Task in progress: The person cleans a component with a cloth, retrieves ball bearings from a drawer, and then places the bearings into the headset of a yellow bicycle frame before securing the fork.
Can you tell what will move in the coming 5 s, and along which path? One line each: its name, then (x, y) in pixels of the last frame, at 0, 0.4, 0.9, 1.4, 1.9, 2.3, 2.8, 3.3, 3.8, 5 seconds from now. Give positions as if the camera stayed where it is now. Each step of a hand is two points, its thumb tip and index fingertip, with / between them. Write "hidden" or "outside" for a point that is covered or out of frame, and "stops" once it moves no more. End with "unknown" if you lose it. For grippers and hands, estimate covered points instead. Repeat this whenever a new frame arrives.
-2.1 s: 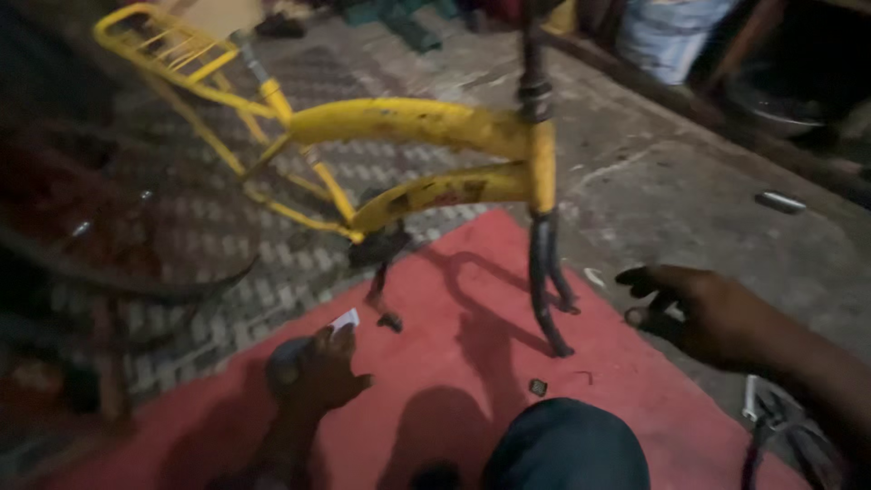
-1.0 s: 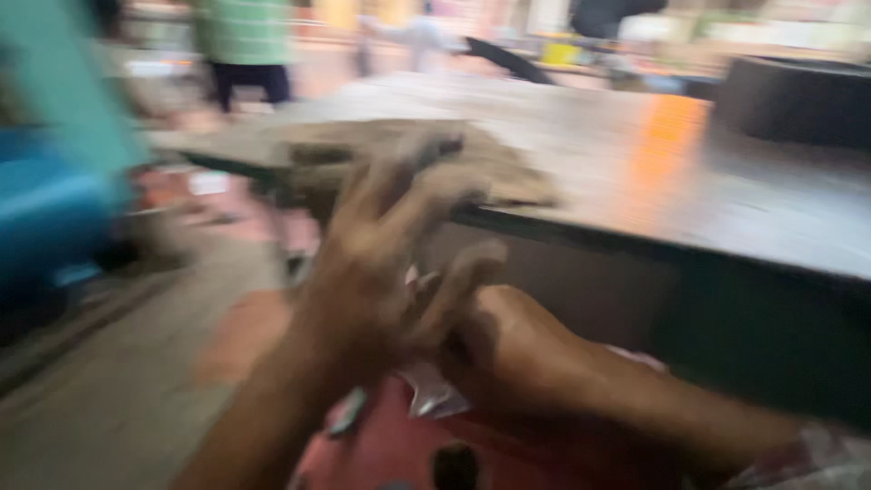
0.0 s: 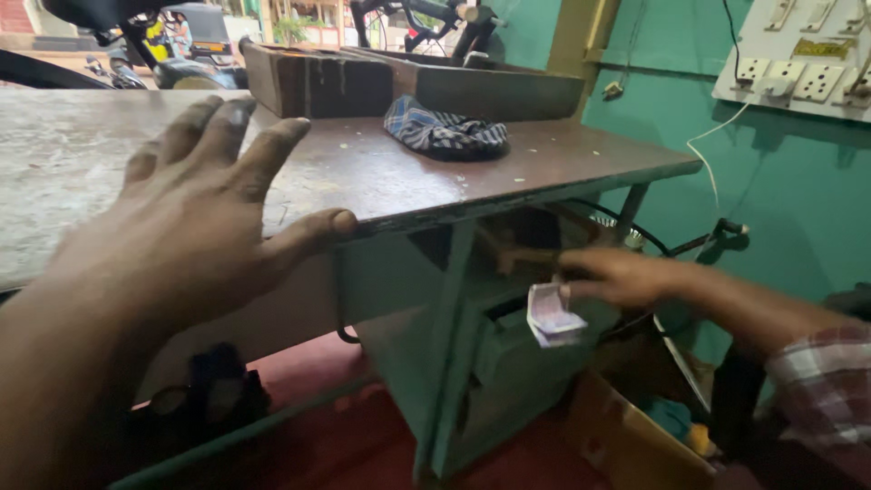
folded banknotes: (553, 314) (533, 313) (537, 323) hidden hidden hidden hidden hidden hidden hidden
green desk drawer: (528, 346) (528, 346) (555, 367) (590, 369) hidden hidden hidden hidden hidden hidden
left hand: (343, 221)/(291, 112) (351, 213)/(299, 106) (362, 223)/(304, 116) (268, 156)/(211, 82) unknown
right hand: (569, 292)/(569, 258) (554, 296)/(549, 300) (564, 307)/(571, 308) (391, 281)/(391, 260) outside unknown

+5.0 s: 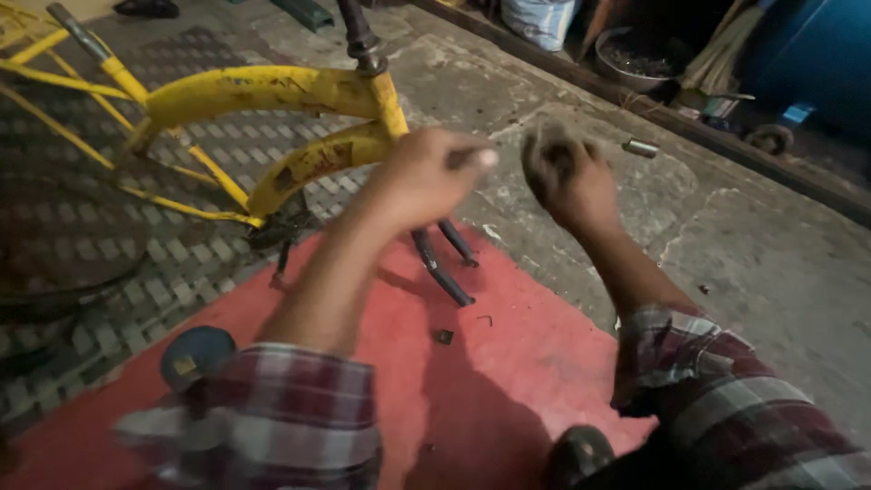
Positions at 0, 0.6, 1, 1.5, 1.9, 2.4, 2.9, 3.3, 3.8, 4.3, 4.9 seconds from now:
brown cloth rag: (551, 157) (612, 267) stops
left hand: (494, 164)/(487, 153) (426, 182)/(417, 180) (429, 186)/(417, 187) (396, 244)/(389, 243) (411, 263)/(409, 265) (416, 273)/(415, 274) (424, 283)/(424, 281) (394, 265)/(391, 266) (349, 275)/(347, 274) (391, 288)/(389, 285) (463, 331)/(464, 314)
right hand: (541, 164)/(552, 149) (455, 365)/(457, 362) (460, 374)/(463, 366) (441, 332)/(449, 328) (454, 323)/(451, 319) (462, 333)/(453, 322) (450, 313)/(444, 319) (430, 287)/(425, 301) (436, 308)/(441, 317) (451, 313)/(441, 322) (505, 333)/(507, 335)

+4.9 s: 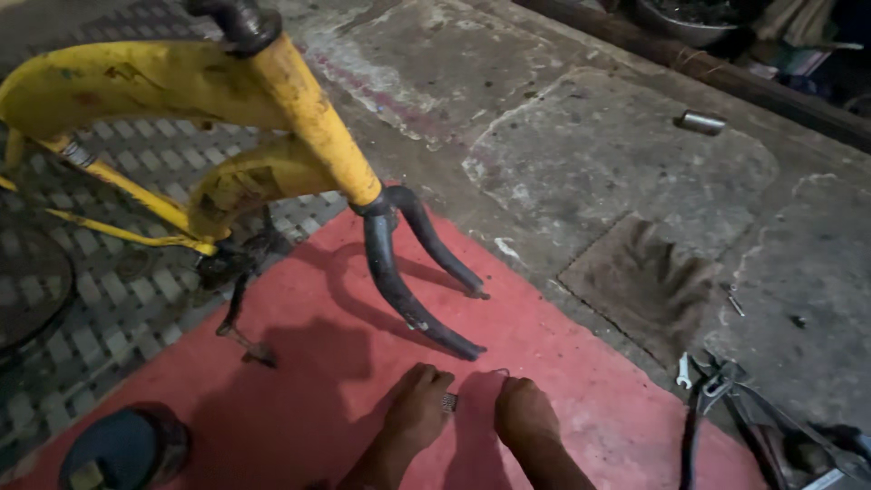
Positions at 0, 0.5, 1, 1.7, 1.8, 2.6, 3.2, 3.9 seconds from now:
small green tray of ball bearings: (448, 403) (452, 395) (392, 293) (315, 232) (311, 232) (312, 208) (316, 209) (269, 179)
left hand: (449, 403)/(450, 379) (455, 403)/(449, 391) (380, 345)/(374, 314) (292, 254)/(287, 230) (291, 239)/(287, 214) (284, 218)/(283, 209) (295, 215)/(289, 194) (272, 189)/(263, 159)
right hand: (508, 395)/(511, 394) (546, 379)/(551, 374) (433, 178)/(432, 189) outside outside/(357, 3) outside outside/(392, 11) (351, 41)/(396, 38)

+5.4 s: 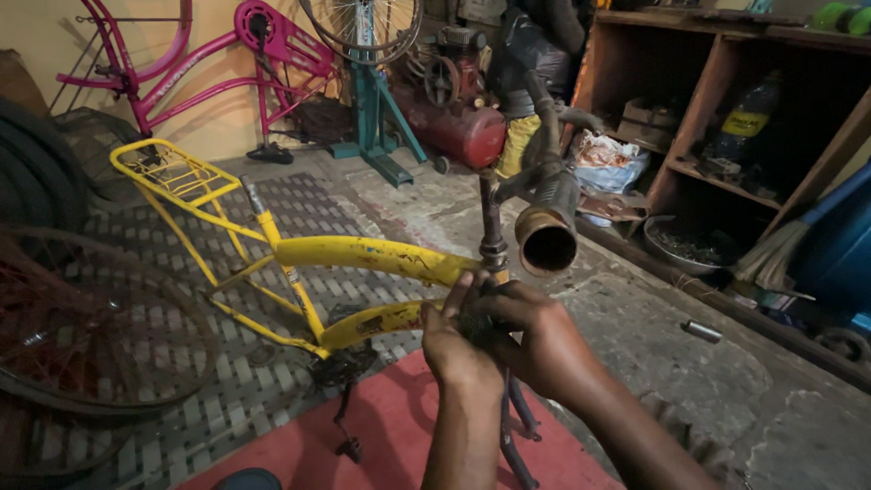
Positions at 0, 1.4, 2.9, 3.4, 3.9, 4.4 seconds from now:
left hand: (420, 306)/(468, 274) (419, 301)/(453, 273) (433, 293)/(467, 274) stops
right hand: (489, 344)/(472, 310) (465, 324)/(469, 315) (557, 254)/(543, 253) (568, 265)/(556, 260) (545, 285)/(544, 272) (536, 278)/(540, 260)

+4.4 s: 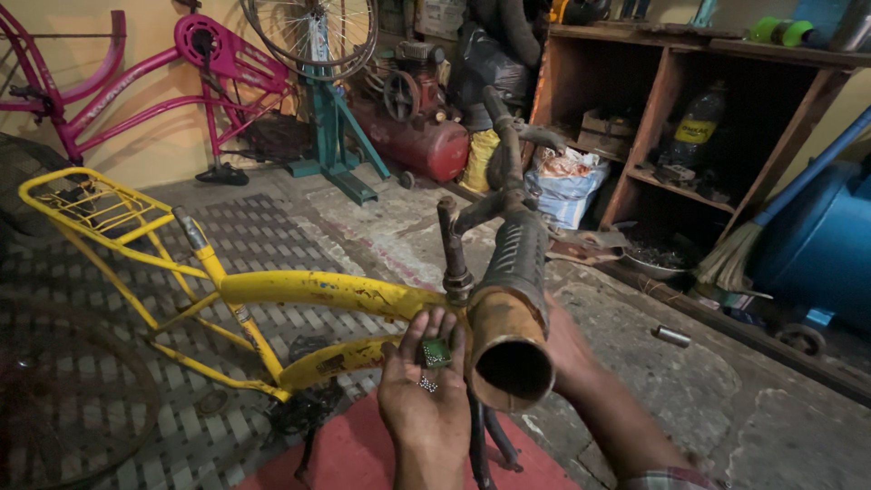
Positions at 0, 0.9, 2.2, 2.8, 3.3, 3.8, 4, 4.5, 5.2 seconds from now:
right hand: (499, 322)/(502, 298) (515, 317)/(504, 302) (524, 308)/(508, 298) (514, 289)/(502, 284) (515, 280)/(503, 279) (514, 279)/(501, 282) (512, 277)/(499, 280) (529, 292)/(515, 292) (511, 305)/(497, 302)

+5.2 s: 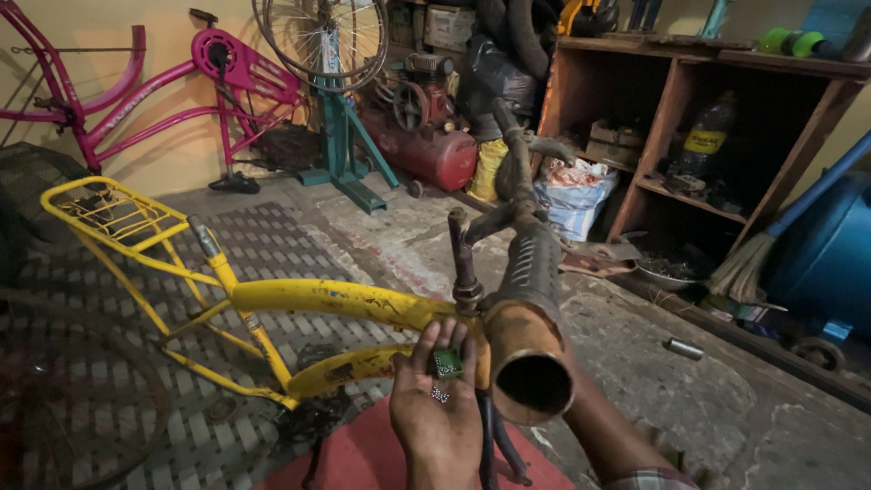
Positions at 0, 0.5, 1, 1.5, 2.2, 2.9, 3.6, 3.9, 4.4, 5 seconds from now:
small green tray of ball bearings: (448, 362) (443, 362) (438, 362) hidden hidden (500, 363) (548, 378) (590, 393) (610, 404) (573, 394)
bunch of loose steel ball bearings: (440, 395) (433, 393) (434, 395) (439, 394) (455, 380) (496, 394) (534, 405) (576, 418) (598, 425) (564, 423)
blue-handled screwdriver: hidden hidden hidden hidden hidden hidden hidden outside outside (831, 362)
left hand: (394, 356)/(433, 329) (386, 362)/(427, 324) (387, 358)/(427, 324) (396, 354)/(434, 322) (423, 333)/(444, 314) (457, 347)/(487, 325) (500, 354)/(543, 343) (546, 365)/(585, 357) (569, 382)/(609, 372) (526, 369)/(562, 354)
right hand: (522, 313)/(508, 310) (441, 375)/(435, 369) (454, 375)/(442, 359) (466, 372)/(457, 338) (501, 392)/(490, 362) (577, 406)/(565, 386) outside outside outside (851, 356)/(831, 354)

